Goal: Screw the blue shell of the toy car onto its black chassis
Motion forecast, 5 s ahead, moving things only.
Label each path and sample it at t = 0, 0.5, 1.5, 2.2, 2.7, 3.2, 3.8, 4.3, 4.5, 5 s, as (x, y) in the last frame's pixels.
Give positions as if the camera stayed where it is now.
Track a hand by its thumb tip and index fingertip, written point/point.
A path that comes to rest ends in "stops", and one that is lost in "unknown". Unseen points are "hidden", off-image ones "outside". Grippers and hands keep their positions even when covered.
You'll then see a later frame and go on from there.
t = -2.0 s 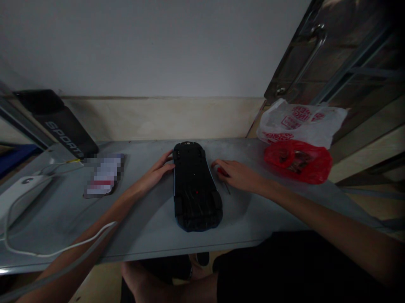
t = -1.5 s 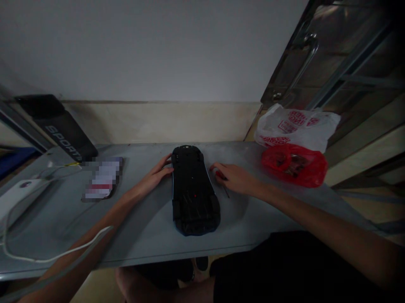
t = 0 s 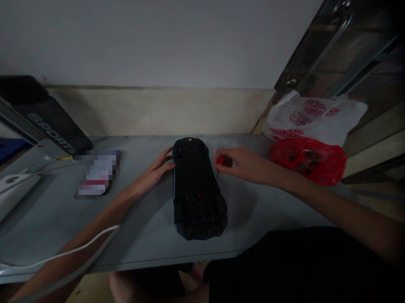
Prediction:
small red-handled screwdriver: (221, 163) (224, 164) (222, 152) (220, 151) (222, 150) (220, 152) (220, 153) (220, 157) (223, 155) (224, 156)
right hand: (215, 167)/(217, 168) (218, 165)/(221, 171) (212, 151)/(213, 155) (214, 154)/(209, 149) (215, 151)/(210, 146) (215, 156)/(208, 150) (217, 157)/(206, 149) (218, 154)/(207, 148) (217, 152)/(208, 147) (218, 155)/(211, 149)

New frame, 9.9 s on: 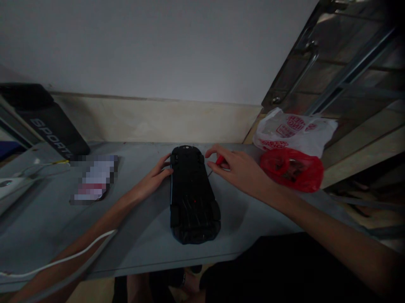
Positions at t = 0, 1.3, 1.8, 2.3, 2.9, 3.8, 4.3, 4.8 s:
small red-handled screwdriver: (218, 162) (216, 164) (215, 164) (217, 164) (218, 162) (217, 162) (214, 159) (180, 159)
right hand: (210, 165)/(206, 158) (217, 171)/(206, 160) (218, 172)/(207, 166) (214, 168)/(209, 161) (212, 165)/(210, 161) (211, 166)/(207, 160) (207, 161)/(205, 157) (176, 165)/(172, 160)

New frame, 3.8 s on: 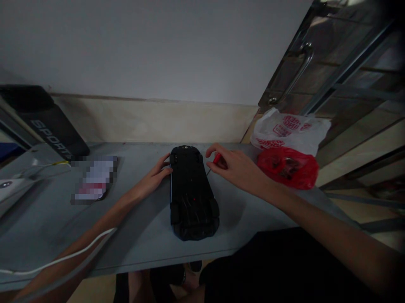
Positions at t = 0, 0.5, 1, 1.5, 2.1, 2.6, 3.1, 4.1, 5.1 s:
small red-handled screwdriver: (215, 161) (212, 158) (179, 159) (177, 164) (176, 161) (175, 161) (172, 162) (175, 162) (170, 164)
right hand: (209, 165)/(206, 159) (206, 161)/(203, 156) (176, 164)/(172, 160) (173, 169)/(170, 166) (172, 167)/(167, 162) (171, 167)/(168, 162) (167, 167)/(161, 161) (173, 168)/(165, 159) (169, 168)/(161, 160)

